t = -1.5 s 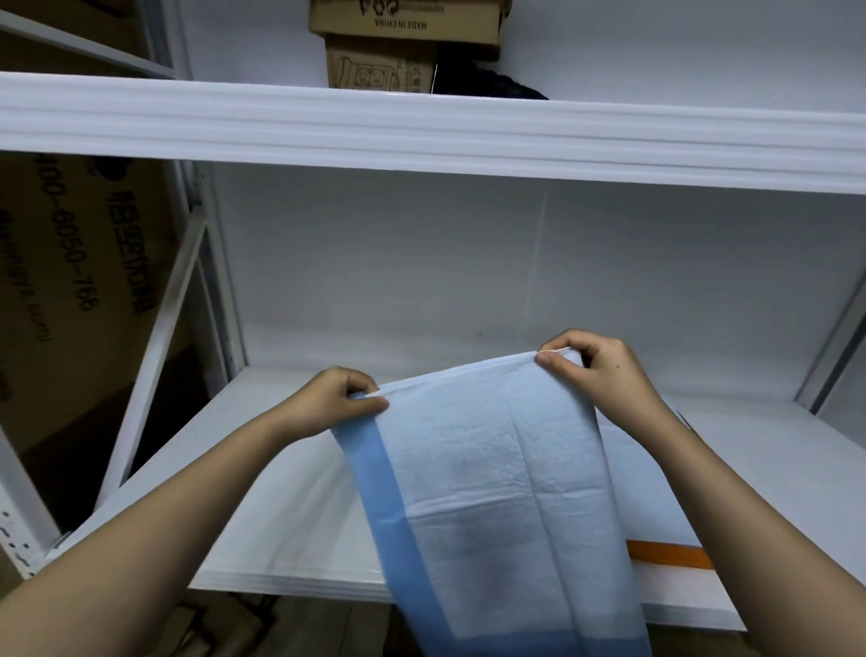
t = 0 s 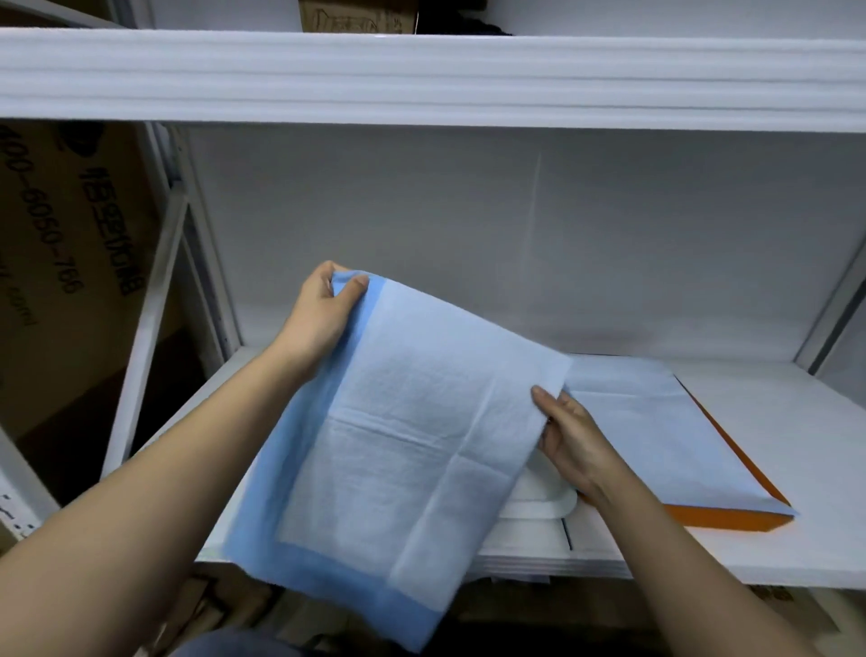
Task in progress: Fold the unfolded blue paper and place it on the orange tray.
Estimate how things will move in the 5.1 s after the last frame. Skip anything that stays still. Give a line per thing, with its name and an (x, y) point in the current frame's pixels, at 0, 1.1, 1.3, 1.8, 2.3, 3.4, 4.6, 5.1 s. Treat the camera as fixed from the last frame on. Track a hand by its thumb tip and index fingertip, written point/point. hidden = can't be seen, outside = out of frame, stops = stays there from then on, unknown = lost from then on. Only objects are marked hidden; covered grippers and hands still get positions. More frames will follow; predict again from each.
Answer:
light blue paper pad with darker blue border: (403, 447) (453, 472) (463, 448) (463, 431) (468, 428) stops
left hand: (364, 272)/(357, 287) (384, 395)/(387, 383) (397, 378)/(398, 359) (405, 396)/(385, 367) (408, 407)/(412, 408) (394, 433)/(403, 419) (460, 377)/(453, 356) (449, 376)/(438, 359)
right hand: (525, 386)/(515, 373) (527, 369)/(519, 359) (527, 361)/(522, 345) (519, 390)/(517, 369) (534, 420)/(526, 406) (527, 390)/(519, 381) (468, 372)/(469, 359) (483, 372)/(491, 369)

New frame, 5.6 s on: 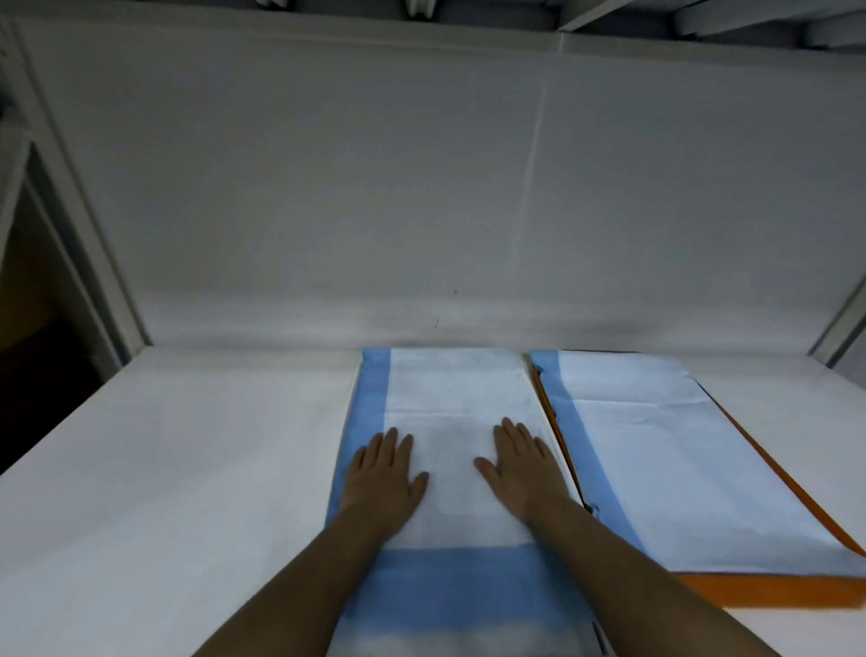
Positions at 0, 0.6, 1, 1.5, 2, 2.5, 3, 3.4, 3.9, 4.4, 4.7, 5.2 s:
left hand: (435, 469)/(406, 430) outside/(423, 552) (359, 632)/(348, 633) (302, 653)/(323, 623) (341, 584)/(343, 572) (343, 576)/(347, 586) (348, 539)/(360, 508) (345, 516)/(358, 501) (291, 537)/(318, 512) (269, 583)/(324, 548) (288, 592)/(318, 572) (451, 533)/(418, 475)
right hand: (474, 453)/(496, 421) outside/(517, 543) (590, 638)/(592, 616) (601, 535)/(607, 549) (567, 555)/(546, 537) (561, 530)/(557, 521) (568, 531)/(553, 508) (573, 519)/(566, 495) (589, 507)/(595, 496) (639, 594)/(577, 540) (620, 597)/(582, 576) (502, 560)/(497, 483)

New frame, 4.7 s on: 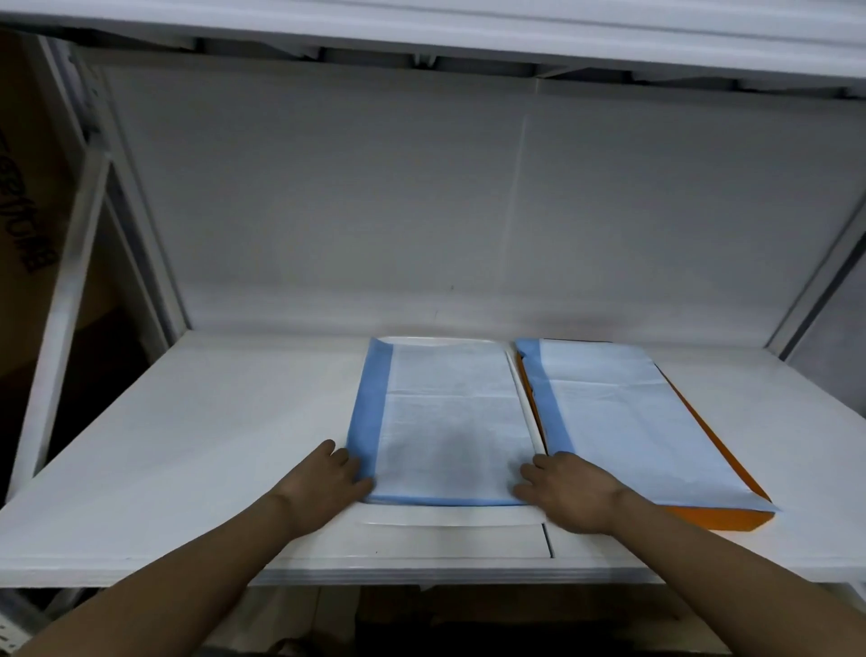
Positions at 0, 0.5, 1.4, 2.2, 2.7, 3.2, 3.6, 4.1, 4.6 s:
left hand: (317, 506)/(338, 494) (438, 463)/(415, 429) (431, 422)/(409, 421) (435, 397)/(419, 376) (427, 384)/(404, 361) (429, 368)/(412, 347) (396, 364)/(396, 346) (447, 452)/(424, 414) (412, 459)/(405, 428)
right hand: (566, 517)/(538, 501) (473, 477)/(478, 436) (456, 429)/(467, 398) (447, 388)/(464, 369) (461, 368)/(478, 360) (454, 365)/(465, 347) (479, 360)/(481, 367) (447, 446)/(454, 410) (472, 448)/(481, 419)

